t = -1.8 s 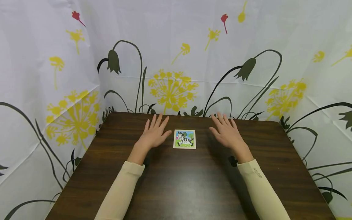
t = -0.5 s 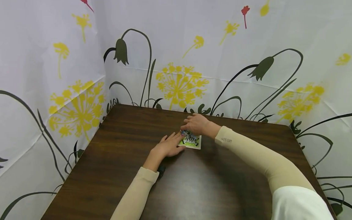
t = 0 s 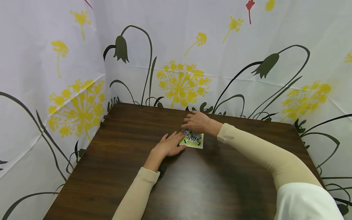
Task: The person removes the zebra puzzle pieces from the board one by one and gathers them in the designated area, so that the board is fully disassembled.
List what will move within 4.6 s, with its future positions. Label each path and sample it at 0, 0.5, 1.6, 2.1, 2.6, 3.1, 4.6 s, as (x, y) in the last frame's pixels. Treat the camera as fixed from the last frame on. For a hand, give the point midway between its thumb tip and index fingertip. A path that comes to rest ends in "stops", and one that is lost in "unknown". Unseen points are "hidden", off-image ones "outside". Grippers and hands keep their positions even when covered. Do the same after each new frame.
blue sky corner puzzle piece: (186, 133) (187, 131) (188, 130) (188, 128) (206, 128) (210, 131) hidden
right hand: (181, 130) (182, 130) (180, 131) (181, 129) (199, 129) (204, 131) (189, 131)

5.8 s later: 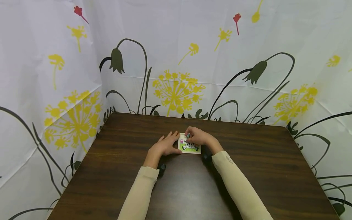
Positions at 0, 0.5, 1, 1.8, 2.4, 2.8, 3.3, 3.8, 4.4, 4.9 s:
zebra mane puzzle piece: (189, 136) (189, 135) (191, 134) (205, 134) (216, 135) stops
right hand: (179, 138) (180, 137) (181, 134) (195, 129) (206, 134) (206, 136) (208, 136) (202, 136) (186, 140) (186, 140)

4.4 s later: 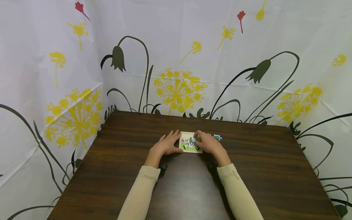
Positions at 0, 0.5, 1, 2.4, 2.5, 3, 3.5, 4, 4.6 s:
sky and bush corner puzzle piece: (197, 138) (198, 138) (197, 136) (226, 135) (226, 136) stops
right hand: (187, 139) (187, 139) (186, 137) (216, 135) (216, 136) (216, 137) (216, 134) (188, 138) (176, 141)

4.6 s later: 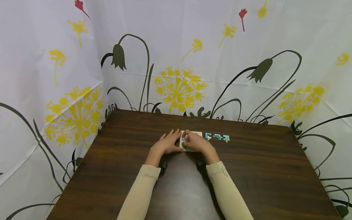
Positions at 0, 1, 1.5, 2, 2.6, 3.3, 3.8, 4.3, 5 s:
pink zebra nose puzzle piece: (184, 140) (185, 139) (190, 135) (201, 135) (208, 141) stops
right hand: (176, 140) (176, 139) (179, 135) (191, 136) (199, 143) (199, 140) (187, 141) stops

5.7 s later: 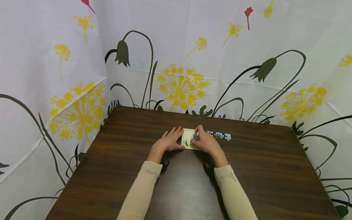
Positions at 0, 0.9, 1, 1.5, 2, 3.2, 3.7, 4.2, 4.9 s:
zebra stripes puzzle piece: (195, 137) (202, 137) (207, 138) (222, 146) (221, 146) (219, 145) hidden hidden hidden
right hand: (186, 137) (198, 134) (204, 135) (217, 141) (215, 148) (209, 139) (191, 139) stops

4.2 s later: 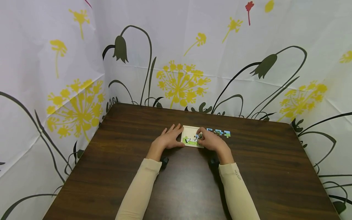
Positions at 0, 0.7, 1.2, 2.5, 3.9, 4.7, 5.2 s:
zebra tail puzzle piece: (199, 137) (198, 137) (197, 136) (227, 138) (228, 142) stops
right hand: (190, 137) (189, 137) (190, 136) (218, 138) (225, 137) (180, 139) (179, 139)

